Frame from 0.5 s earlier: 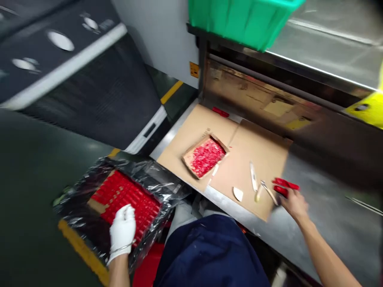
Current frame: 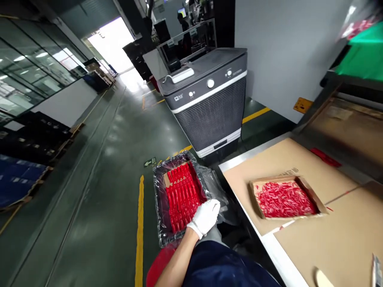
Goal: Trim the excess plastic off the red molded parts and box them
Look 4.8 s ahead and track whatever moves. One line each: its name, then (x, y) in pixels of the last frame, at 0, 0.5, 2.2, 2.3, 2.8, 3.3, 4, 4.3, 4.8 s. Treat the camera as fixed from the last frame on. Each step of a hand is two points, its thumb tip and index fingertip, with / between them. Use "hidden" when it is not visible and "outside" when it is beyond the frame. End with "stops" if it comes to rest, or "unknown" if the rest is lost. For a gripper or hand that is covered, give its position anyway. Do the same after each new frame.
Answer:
red molded plastic part: (284, 256) (198, 205) (168, 213) (168, 213) (176, 188) (180, 195) (182, 201) (179, 197) (177, 198)
left hand: (218, 205)/(221, 206) (194, 192)/(201, 194) (168, 204)/(172, 212) (168, 204)/(172, 212) (177, 185)/(179, 187) (181, 192)/(182, 195) (181, 197)/(183, 201) (179, 194)/(181, 196) (178, 195)/(180, 197)

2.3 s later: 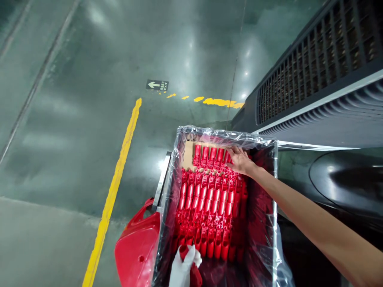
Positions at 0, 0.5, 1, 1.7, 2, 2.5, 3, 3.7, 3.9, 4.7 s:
red molded plastic part: (190, 266) (217, 206) (215, 217) (212, 227) (210, 217) (205, 217) (206, 221) (204, 222) (200, 225) outside
left hand: (195, 244)/(193, 254) (223, 203)/(221, 207) (220, 217)/(219, 219) (217, 226)/(212, 221) (215, 216)/(213, 215) (211, 215)/(210, 216) (211, 218)/(209, 219) (211, 220)/(208, 220) (207, 219)/(205, 220) outside
right hand: (225, 163)/(226, 151) (229, 162)/(224, 153) (215, 159)/(215, 147) (211, 160)/(211, 154) (208, 166)/(207, 158) (202, 159)/(200, 143) (197, 159)/(196, 150) (200, 164)/(196, 151) (210, 180)/(206, 167) outside

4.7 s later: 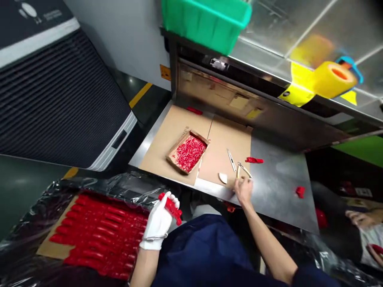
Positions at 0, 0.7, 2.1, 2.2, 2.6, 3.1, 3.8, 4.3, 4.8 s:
red molded plastic part: (171, 207) (215, 190) (193, 192) (192, 191) (188, 197) (198, 202) (201, 213) (206, 214) (203, 198)
metal trimming knife: (232, 160) (231, 157) (221, 199) (219, 202) (227, 167) stops
cream-handled cutting pliers: (242, 170) (242, 170) (242, 170) (242, 170) (242, 170) (240, 165) (218, 206) (218, 209) (217, 196)
left hand: (168, 197)/(169, 194) (210, 176)/(207, 169) (180, 178)/(184, 175) (177, 176)/(185, 175) (186, 175)/(190, 172) (197, 178)/(204, 179) (198, 184)/(201, 179) (213, 186)/(214, 192) (201, 172)/(204, 176)
right hand: (235, 178)/(240, 176) (227, 157)/(229, 155) (202, 209)/(197, 201) (205, 209)/(197, 202) (224, 168)/(225, 166) (244, 169)/(241, 165) (229, 223)/(220, 203) (231, 219)/(229, 207) (227, 202)/(228, 197)

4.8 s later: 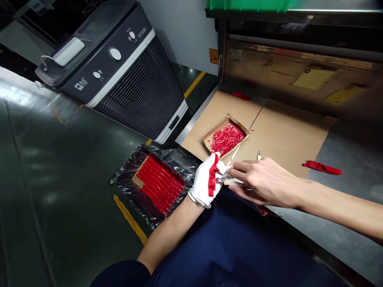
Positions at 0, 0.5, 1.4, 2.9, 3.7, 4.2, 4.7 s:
red molded plastic part: (212, 175) (219, 158) (209, 144) (250, 153) (243, 165) stops
red molded plastic part: (322, 167) (322, 167) (322, 167) hidden (249, 164) (221, 170) (219, 178)
cream-handled cutting pliers: (230, 181) (241, 151) (248, 133) (283, 167) (284, 166) (273, 158) (246, 182)
left hand: (217, 154)/(219, 158) (225, 140)/(229, 141) (211, 135)/(214, 136) (254, 158)/(249, 153) (252, 169)/(244, 164) (218, 141)/(224, 149) (224, 150)/(225, 149)
right hand: (233, 186)/(239, 184) (238, 162)/(242, 162) (245, 138)/(245, 141) unknown

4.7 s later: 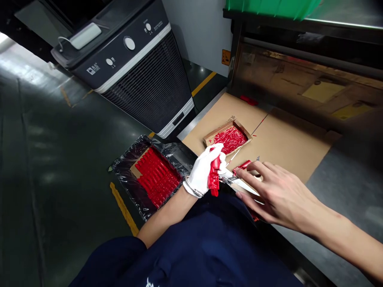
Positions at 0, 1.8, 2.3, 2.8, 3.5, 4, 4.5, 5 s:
red molded plastic part: (214, 175) (216, 171) (216, 159) (215, 141) (220, 143) (217, 142) (217, 140) (216, 135)
cream-handled cutting pliers: (241, 183) (231, 164) (227, 145) (229, 130) (236, 128) (236, 126) (237, 122) (243, 117)
left hand: (223, 148)/(224, 148) (230, 157)/(231, 158) (218, 149)/(216, 154) (222, 139)/(222, 140) (220, 139)/(218, 142) (223, 140)/(220, 142) (217, 136)/(213, 141) (215, 131)/(212, 135)
right hand: (241, 194)/(235, 174) (231, 175)/(234, 173) (228, 160)/(231, 160) (225, 147)/(228, 149) (225, 148)/(229, 151) (224, 149)/(228, 151) (222, 148)/(226, 152) (225, 145)/(230, 151)

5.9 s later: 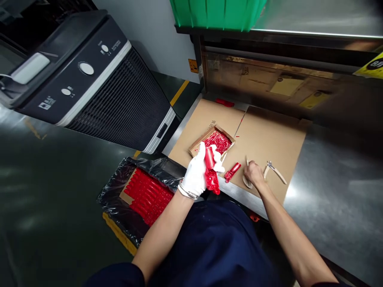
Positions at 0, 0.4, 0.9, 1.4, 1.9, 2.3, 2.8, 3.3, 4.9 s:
red molded plastic part: (211, 170) (196, 179) (188, 190) (185, 193) (189, 190) (186, 189) (196, 190) (196, 191) (187, 193)
metal trimming knife: (248, 164) (254, 162) (209, 188) (206, 191) (209, 192) (208, 196) (212, 185) (212, 191) (202, 199)
left hand: (203, 141)/(216, 151) (185, 150)/(203, 157) (191, 199)/(199, 183) (196, 201)/(194, 185) (199, 195)/(194, 184) (201, 196)/(190, 182) (199, 193)/(196, 182) (205, 199)/(195, 178) (199, 194)/(188, 187)
right hand: (243, 166)/(247, 165) (253, 164)/(252, 165) (218, 193)/(214, 185) (215, 197)/(214, 189) (215, 198)/(215, 192) (211, 201)/(211, 201) (196, 194)/(210, 205) (197, 196)/(209, 206) (206, 206)/(205, 207)

